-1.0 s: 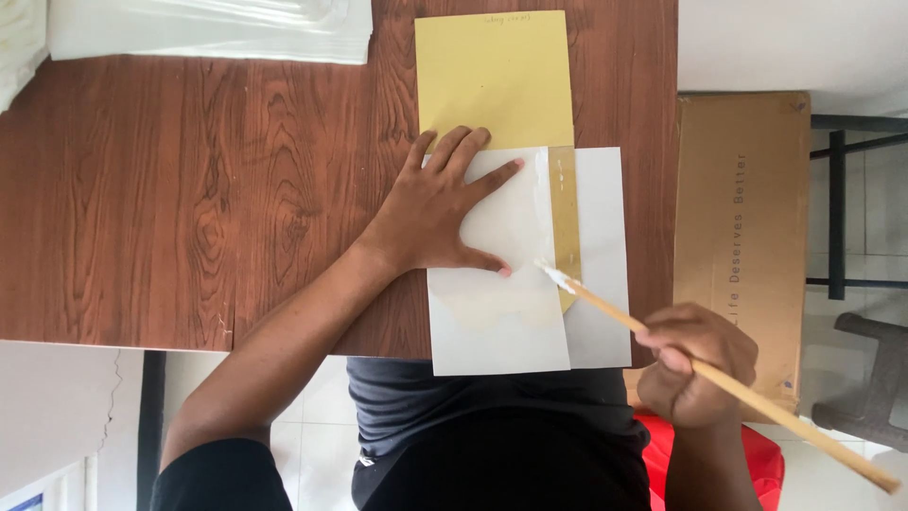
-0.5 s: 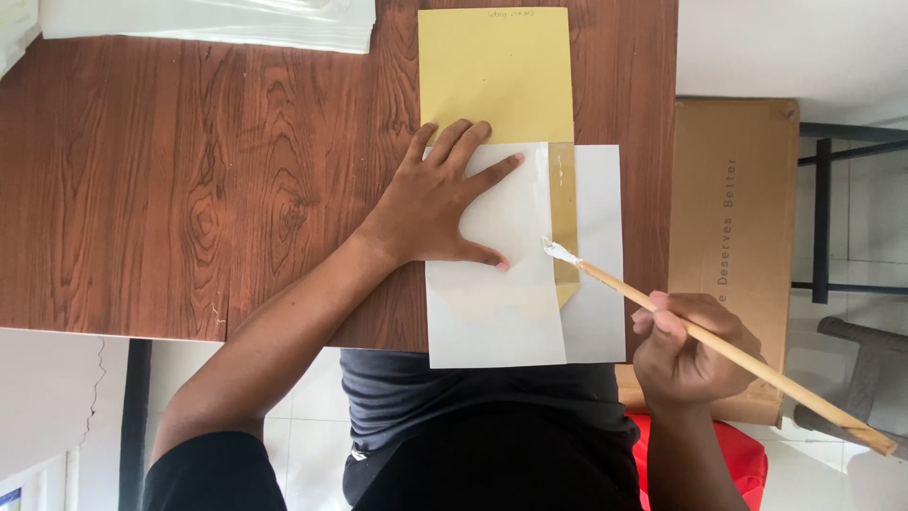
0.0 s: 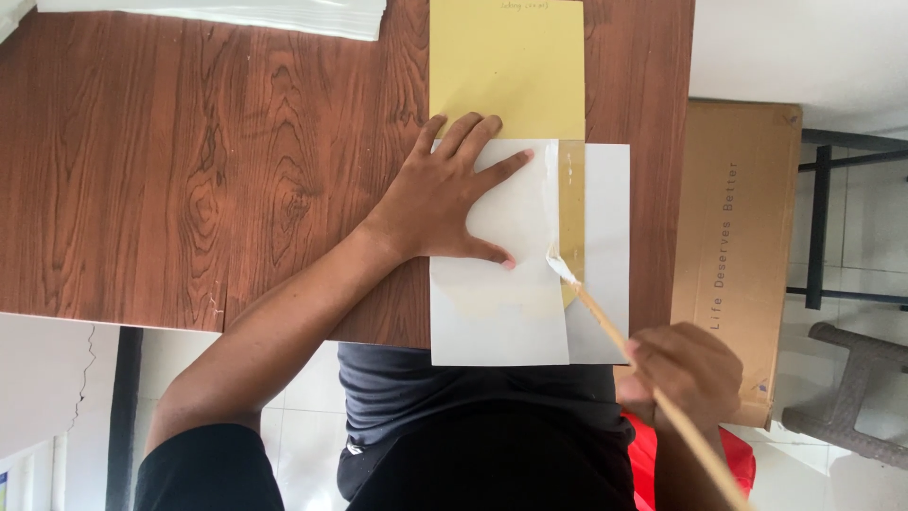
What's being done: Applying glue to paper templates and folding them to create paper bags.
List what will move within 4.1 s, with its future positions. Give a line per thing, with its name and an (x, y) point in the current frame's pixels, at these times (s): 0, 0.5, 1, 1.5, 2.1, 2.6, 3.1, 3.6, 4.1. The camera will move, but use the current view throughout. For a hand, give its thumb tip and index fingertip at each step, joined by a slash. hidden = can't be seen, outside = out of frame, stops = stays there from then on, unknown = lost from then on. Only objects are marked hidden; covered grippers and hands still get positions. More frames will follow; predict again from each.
long wooden glue brush: (655, 392) (661, 403) (735, 372) (708, 387) (747, 376) (744, 361) (753, 380) (637, 207) (688, 381)
left hand: (513, 271)/(526, 152) (513, 270)/(528, 152) (514, 281)/(528, 151) (514, 282)/(529, 151) (510, 272)/(525, 188) (530, 308)/(529, 193) (530, 308)/(532, 195) (529, 309)/(530, 196) (524, 310)/(525, 198)
right hand: (622, 391)/(634, 351) (673, 451)/(662, 446) (685, 351)/(688, 317) (667, 370)/(666, 338) (724, 361)/(700, 331) (704, 335)/(679, 312) (748, 365)/(707, 353) (611, 199)/(621, 250) (666, 377)/(707, 400)

